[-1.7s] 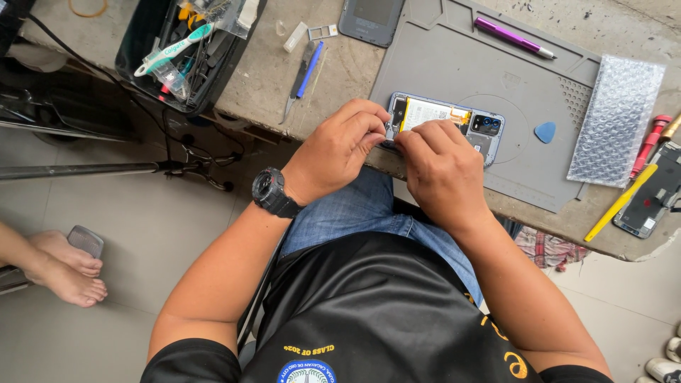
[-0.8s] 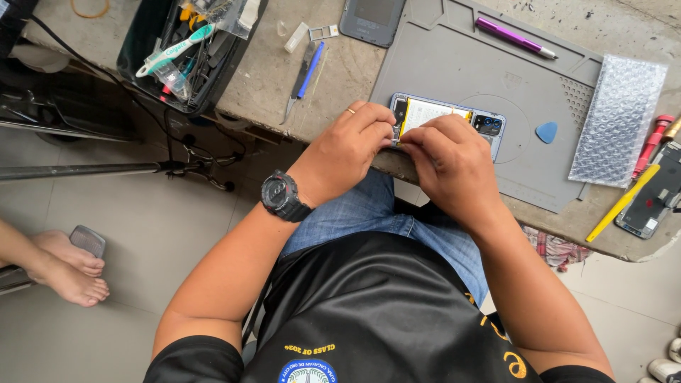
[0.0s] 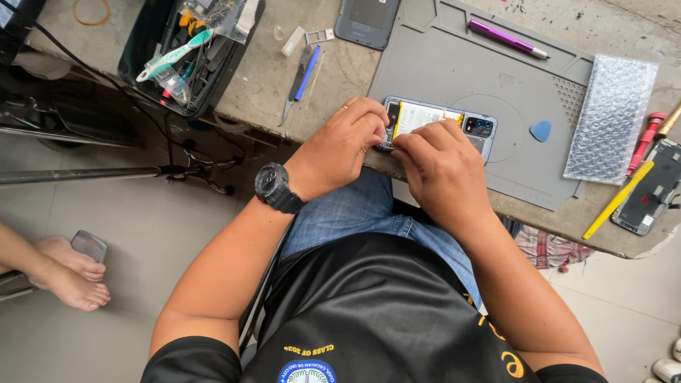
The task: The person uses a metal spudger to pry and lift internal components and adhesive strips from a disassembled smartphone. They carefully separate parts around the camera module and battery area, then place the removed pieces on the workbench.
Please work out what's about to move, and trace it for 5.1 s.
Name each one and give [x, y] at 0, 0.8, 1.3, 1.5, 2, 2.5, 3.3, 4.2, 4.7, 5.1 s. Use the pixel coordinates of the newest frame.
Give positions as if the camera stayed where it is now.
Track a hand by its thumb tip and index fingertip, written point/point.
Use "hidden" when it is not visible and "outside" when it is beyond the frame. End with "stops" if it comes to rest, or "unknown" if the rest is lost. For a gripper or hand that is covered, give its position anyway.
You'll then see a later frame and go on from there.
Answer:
thin metal spudger: [390, 148] [394, 149] [395, 146] [396, 147] [401, 147] [392, 138] [420, 133] [548, 140] [553, 145] [557, 148]
left hand: [384, 134]/[375, 140] [385, 137]/[380, 140] [389, 141]/[382, 144] [385, 140]/[379, 145] [381, 128]/[377, 134] [382, 126]/[379, 132] [407, 125]/[414, 125] [488, 69]/[479, 72] [549, 19]/outside [587, 62]/[538, 68]
right hand: [399, 147]/[400, 146] [403, 145]/[402, 148] [403, 143]/[403, 145] [422, 140]/[421, 141] [403, 144]/[405, 142] [399, 136]/[400, 136] [426, 129]/[425, 131] [556, 144]/[555, 132] [558, 146]/[555, 137] [554, 151]/[558, 136]

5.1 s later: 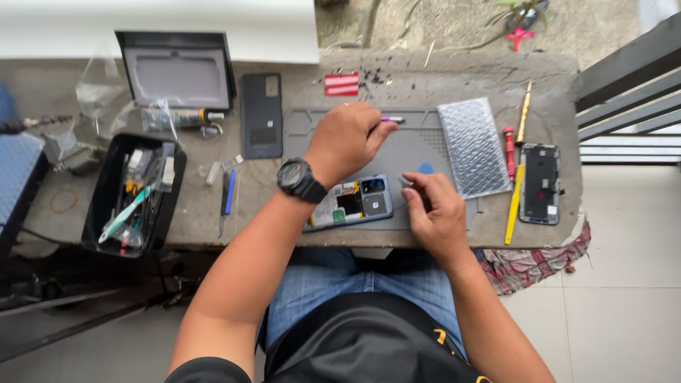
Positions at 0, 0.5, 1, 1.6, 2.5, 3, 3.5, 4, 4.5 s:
thin metal spudger: [409, 184] [397, 212] [365, 225] [352, 226] [352, 224] [343, 224] [350, 224] [351, 224] [343, 224]
left hand: [393, 123]/[370, 135] [332, 244]/[335, 191] [325, 244]/[331, 191] [314, 239]/[317, 195] stops
right hand: [407, 187]/[405, 175] [394, 213]/[389, 204] [377, 226]/[368, 227] [365, 221]/[358, 227] [367, 223]/[358, 223] [359, 223]/[351, 226] [367, 222]/[357, 225] [367, 222]/[358, 223] [360, 224]/[350, 224]

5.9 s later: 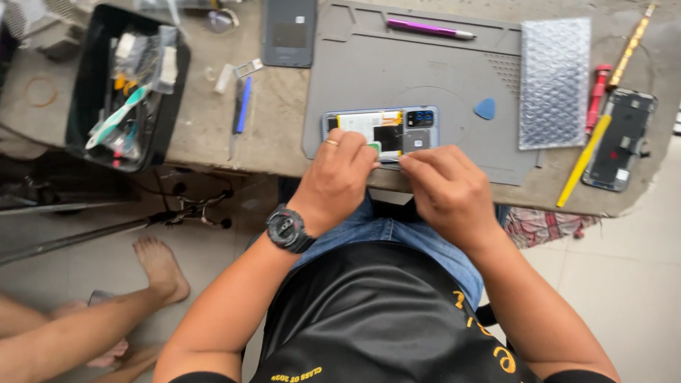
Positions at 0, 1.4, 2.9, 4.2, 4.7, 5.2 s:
opened blue smartphone: [380, 135] [392, 137] [393, 139] [395, 137] [399, 140] [392, 143]
thin metal spudger: [396, 161] [386, 166] [383, 167] [411, 165] [409, 166] [378, 169]
left hand: [379, 157]/[369, 160] [368, 162]/[364, 163] [368, 164]/[369, 165] [368, 171]/[370, 178] [371, 169]/[375, 164] [357, 163]/[364, 164]
right hand: [412, 160]/[402, 161] [402, 161]/[395, 164] [399, 164]/[389, 165] [411, 161]/[412, 153] [408, 165]/[406, 158] [390, 171]/[383, 170]

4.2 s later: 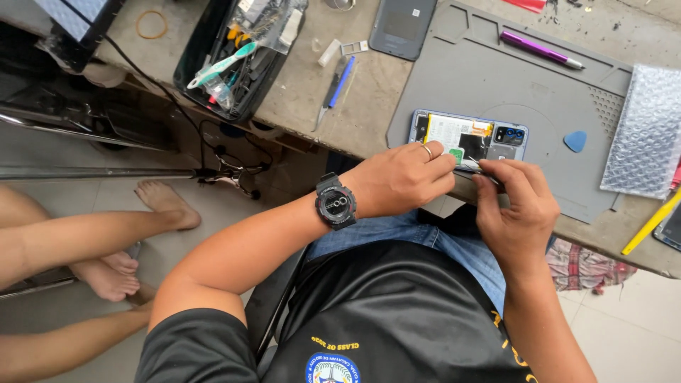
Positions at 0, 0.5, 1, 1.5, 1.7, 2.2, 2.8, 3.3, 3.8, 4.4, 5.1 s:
opened blue smartphone: [467, 143] [468, 146] [462, 148] [467, 148] [467, 148] [467, 148] [467, 148] [467, 148] [447, 158] [434, 156] [435, 156]
thin metal spudger: [481, 172] [480, 173] [447, 169] [493, 167] [524, 167] [542, 163] [543, 161] [535, 168] [520, 200] [507, 195] [504, 187]
left hand: [441, 168]/[438, 175] [443, 167]/[446, 163] [432, 157]/[437, 160] [453, 142]/[424, 156] [501, 99]/[465, 108] [584, 4]/[579, 14] [592, 12]/[559, 28] [492, 115]/[516, 108] [447, 189]/[468, 145] [468, 189]/[486, 146] [467, 187]/[484, 148]
right hand: [481, 168]/[486, 161] [479, 172]/[480, 165] [459, 173]/[452, 171] [494, 170]/[495, 165] [519, 162]/[526, 155] [534, 162]/[544, 152] [536, 162]/[547, 151] [536, 171]/[543, 159] [518, 201]/[518, 190] [519, 198]/[513, 194] [521, 195]/[510, 190]

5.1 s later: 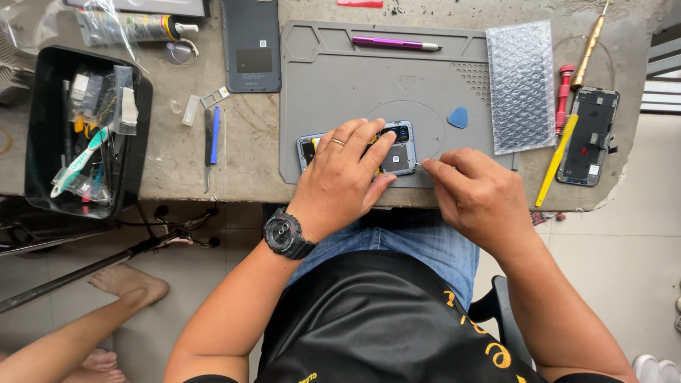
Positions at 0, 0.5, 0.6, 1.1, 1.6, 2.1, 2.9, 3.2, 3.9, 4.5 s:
thin metal spudger: [422, 166] [422, 166] [423, 168] [425, 169] [431, 170] [435, 172] [435, 170] [433, 172] [429, 172] [425, 173]
left hand: [391, 175]/[391, 135] [392, 174]/[391, 134] [392, 174]/[391, 134] [395, 173]/[393, 134] [400, 174]/[396, 135] [404, 176]/[400, 137] [403, 176]/[400, 137] [403, 177]/[400, 137] [392, 178]/[406, 127] [393, 179]/[401, 126]
right hand: [439, 168]/[428, 167] [443, 167]/[428, 171] [438, 168]/[427, 170] [433, 174]/[430, 170] [442, 176]/[433, 174] [445, 180]/[435, 180] [446, 178]/[434, 179] [444, 180]/[432, 180] [439, 179]/[428, 179] [434, 182]/[425, 181]

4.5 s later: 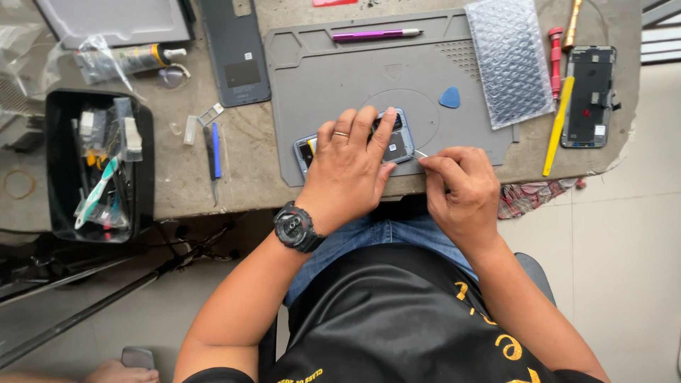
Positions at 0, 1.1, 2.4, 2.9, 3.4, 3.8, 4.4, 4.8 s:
opened blue smartphone: [353, 145] [346, 152] [343, 151] [345, 150] [340, 143] stops
thin metal spudger: [422, 155] [412, 157] [410, 158] [446, 164] [466, 141] [436, 131] stops
left hand: [392, 166]/[391, 112] [385, 170]/[380, 120] [381, 169]/[379, 119] [384, 171]/[380, 118] [381, 158]/[375, 102] [378, 160]/[368, 104] stops
right hand: [433, 163]/[423, 163] [424, 162]/[414, 163] [429, 153]/[411, 159] [443, 160]/[463, 134] [443, 147]/[440, 131] [422, 138]/[430, 129] stops

